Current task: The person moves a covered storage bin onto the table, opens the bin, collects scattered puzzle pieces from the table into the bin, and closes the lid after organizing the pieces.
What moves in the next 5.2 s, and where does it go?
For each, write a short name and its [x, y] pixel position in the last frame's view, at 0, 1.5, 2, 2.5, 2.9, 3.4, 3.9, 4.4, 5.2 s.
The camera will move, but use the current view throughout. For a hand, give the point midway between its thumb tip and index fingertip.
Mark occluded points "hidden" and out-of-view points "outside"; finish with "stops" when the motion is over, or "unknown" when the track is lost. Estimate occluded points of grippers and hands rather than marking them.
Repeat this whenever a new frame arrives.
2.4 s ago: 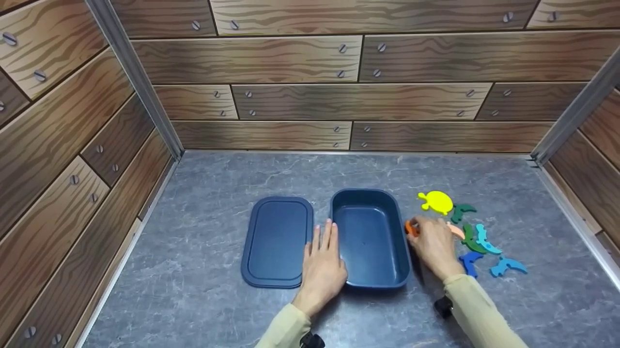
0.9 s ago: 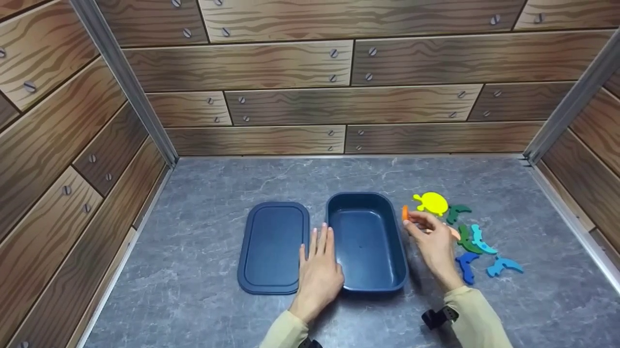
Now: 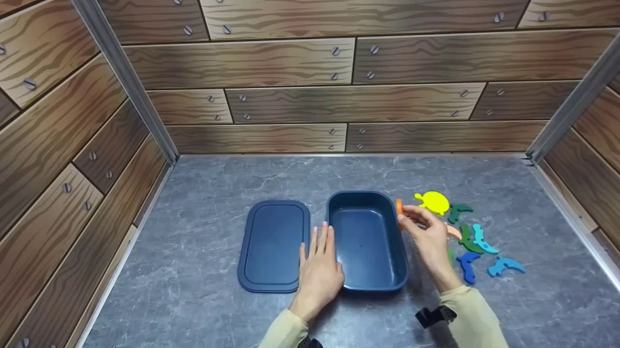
orange dinosaur puzzle piece: [399, 211] [371, 220] [359, 229] [355, 231] [354, 240] stops
right hand: [407, 215] [376, 223] [365, 233] [362, 235] [365, 233] [377, 229] [398, 223] [416, 226] [435, 232]

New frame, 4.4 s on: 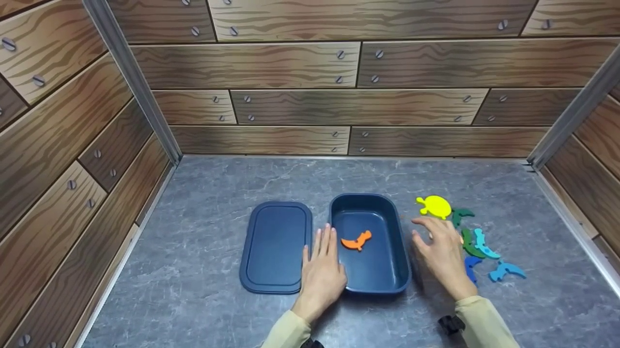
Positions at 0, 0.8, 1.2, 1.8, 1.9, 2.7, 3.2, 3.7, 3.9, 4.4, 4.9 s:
peach dinosaur puzzle piece: [446, 233] [446, 233] [438, 234] [439, 234] [439, 235] [438, 236] [439, 234] [441, 228] [439, 225] [434, 225] [429, 234]
right hand: [418, 230] [437, 236] [439, 234] [437, 237] [436, 236] [438, 239] [438, 237] [440, 230] [439, 227] [436, 224] [432, 220]

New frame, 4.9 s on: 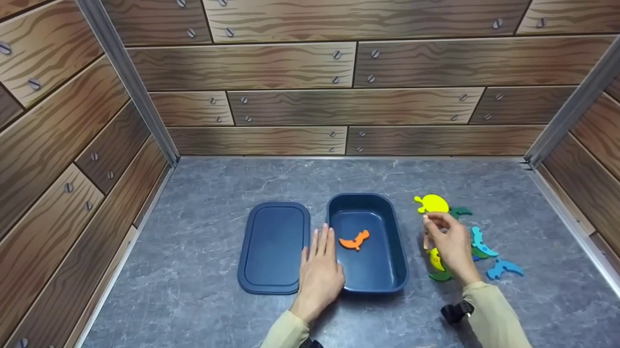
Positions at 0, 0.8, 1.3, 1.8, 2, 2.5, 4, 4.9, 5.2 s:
peach dinosaur puzzle piece: [426, 233] [420, 223] [409, 216] [398, 217] [394, 218] [384, 217] [359, 245] [368, 251] [368, 251]
right hand: [430, 219] [433, 210] [424, 205] [412, 207] [408, 207] [395, 205] [363, 229] [406, 225] [419, 229]

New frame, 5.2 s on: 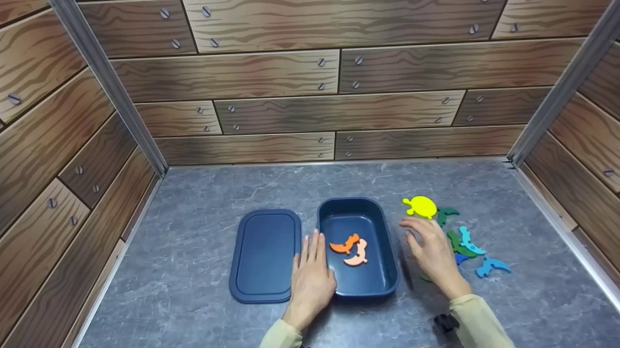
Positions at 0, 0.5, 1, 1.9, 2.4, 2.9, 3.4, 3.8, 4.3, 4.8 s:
yellow dinosaur puzzle piece: [426, 251] [426, 251] [427, 251] [424, 250] [424, 249] [416, 242] [408, 239] [403, 231] [398, 226] [385, 224]
right hand: [408, 231] [424, 238] [426, 250] [425, 253] [424, 253] [419, 244] [412, 234] [409, 226] [406, 222] [392, 220]

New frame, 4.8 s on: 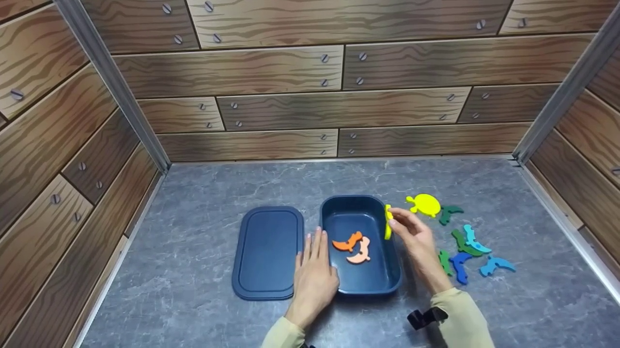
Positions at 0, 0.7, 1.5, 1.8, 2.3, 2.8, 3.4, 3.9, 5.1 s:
yellow dinosaur puzzle piece: [388, 222] [370, 222] [350, 228] [336, 236] stops
green dinosaur puzzle piece: [446, 263] [446, 263] [446, 263] [446, 263] [446, 263] [446, 263] [446, 263] [435, 269] [426, 264]
right hand: [396, 218] [376, 221] [354, 234] [353, 235] [371, 234] [400, 238] [427, 255] [434, 270] [429, 268]

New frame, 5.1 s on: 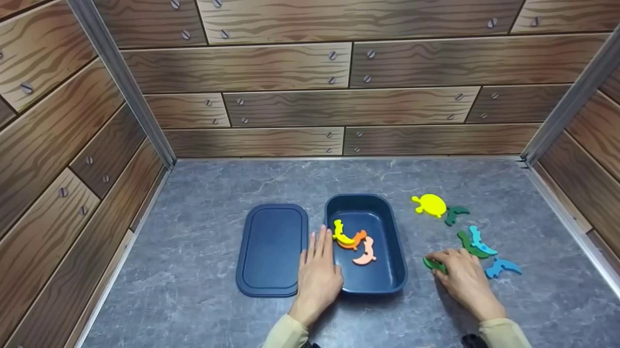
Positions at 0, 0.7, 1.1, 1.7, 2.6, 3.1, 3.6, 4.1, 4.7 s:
green dinosaur puzzle piece: [435, 265] [431, 256] [428, 244] [422, 236] [420, 224] [407, 219] [389, 219] [363, 225] [357, 235]
right hand: [434, 268] [434, 261] [432, 246] [431, 236] [432, 225] [420, 218] [400, 217] [369, 229] [360, 238]

